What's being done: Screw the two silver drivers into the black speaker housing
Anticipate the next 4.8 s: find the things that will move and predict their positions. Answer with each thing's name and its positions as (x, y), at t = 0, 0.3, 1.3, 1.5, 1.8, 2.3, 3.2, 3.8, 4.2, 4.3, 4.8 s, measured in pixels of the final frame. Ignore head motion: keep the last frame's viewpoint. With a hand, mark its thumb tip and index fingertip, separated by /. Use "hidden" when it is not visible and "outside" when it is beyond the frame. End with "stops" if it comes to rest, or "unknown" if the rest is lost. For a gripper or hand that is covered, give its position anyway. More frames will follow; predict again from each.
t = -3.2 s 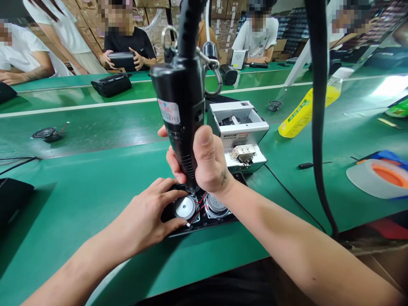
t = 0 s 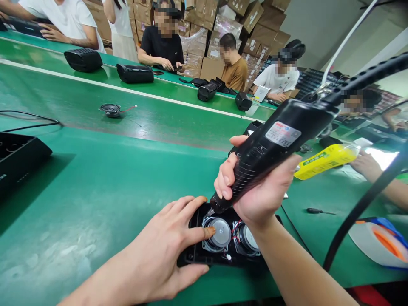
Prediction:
black electric screwdriver: (265, 153) (265, 155) (266, 158) (266, 159) (256, 164) (388, 158) outside hidden hidden hidden hidden
black speaker housing with two silver drivers: (231, 238) (232, 238) (232, 237) (232, 238) (231, 238) (236, 239) (228, 234) (241, 237) (245, 244) (244, 242) (238, 242)
left hand: (198, 266)/(217, 233) (199, 267)/(217, 233) (200, 266)/(217, 232) (200, 265)/(218, 232) (199, 266)/(217, 233) (197, 212)/(200, 217) (195, 212)/(197, 219) (200, 220)/(202, 226) (197, 228)/(210, 231) (196, 233)/(207, 238) (194, 234)/(202, 241)
right hand: (315, 151)/(234, 143) (315, 152)/(232, 144) (312, 155)/(226, 148) (308, 157)/(226, 149) (286, 165)/(220, 154) unknown

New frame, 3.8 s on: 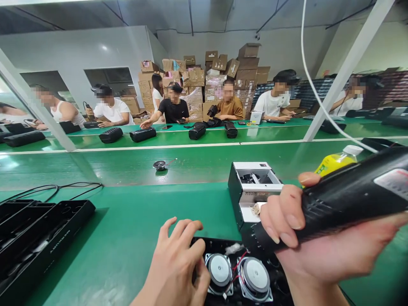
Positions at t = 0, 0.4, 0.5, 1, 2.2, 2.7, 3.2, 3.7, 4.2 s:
black electric screwdriver: (338, 202) (300, 201) (281, 198) (249, 201) (252, 201) (216, 199) (208, 202) (206, 205) (204, 204)
black speaker housing with two silver drivers: (238, 274) (236, 279) (234, 277) (229, 276) (232, 277) (241, 277) stops
left hand: (198, 257)/(200, 263) (192, 263)/(202, 266) (191, 268)/(199, 273) (189, 270)/(194, 276) (208, 300)/(202, 267) outside/(221, 274) outside/(224, 272) outside/(221, 269) (209, 302)/(220, 267)
right hand: outside/(308, 182) (407, 171)/(276, 165) (370, 174)/(260, 169) (300, 172)/(231, 177) (299, 179)/(233, 176) (242, 191)/(200, 190) (222, 197)/(196, 194) (220, 207)/(189, 203) (213, 205)/(188, 208)

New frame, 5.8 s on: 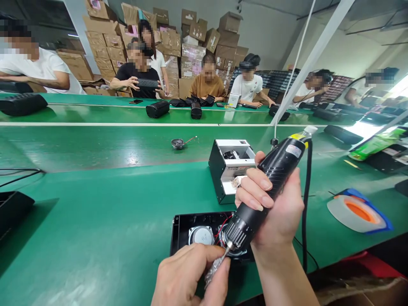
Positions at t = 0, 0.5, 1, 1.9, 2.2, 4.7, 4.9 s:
black electric screwdriver: (265, 191) (266, 195) (296, 181) (307, 136) (306, 143) (276, 206) (270, 206)
black speaker housing with two silver drivers: (215, 237) (215, 237) (215, 237) (198, 239) (194, 239) (196, 241) (197, 241)
right hand: (297, 160)/(261, 156) (289, 160)/(265, 157) (325, 159)/(301, 144) (338, 133)/(281, 129) (348, 138)/(280, 130) (302, 201)/(274, 176) (293, 197)/(263, 179)

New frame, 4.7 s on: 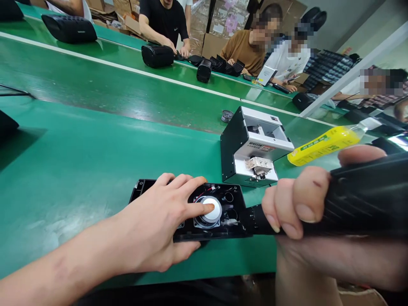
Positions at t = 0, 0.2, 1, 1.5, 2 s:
black electric screwdriver: (344, 200) (333, 197) (319, 198) (323, 227) (316, 226)

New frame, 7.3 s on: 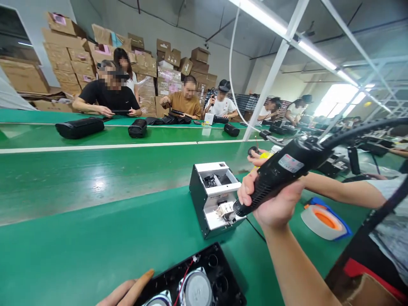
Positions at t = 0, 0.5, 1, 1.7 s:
black electric screwdriver: (277, 174) (293, 189) (327, 239) (213, 289)
right hand: (307, 179)/(254, 169) (330, 192)/(265, 169) unknown

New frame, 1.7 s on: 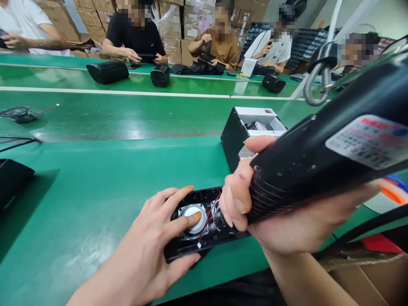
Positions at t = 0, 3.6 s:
left hand: (189, 246)/(200, 220) (185, 232)/(193, 208)

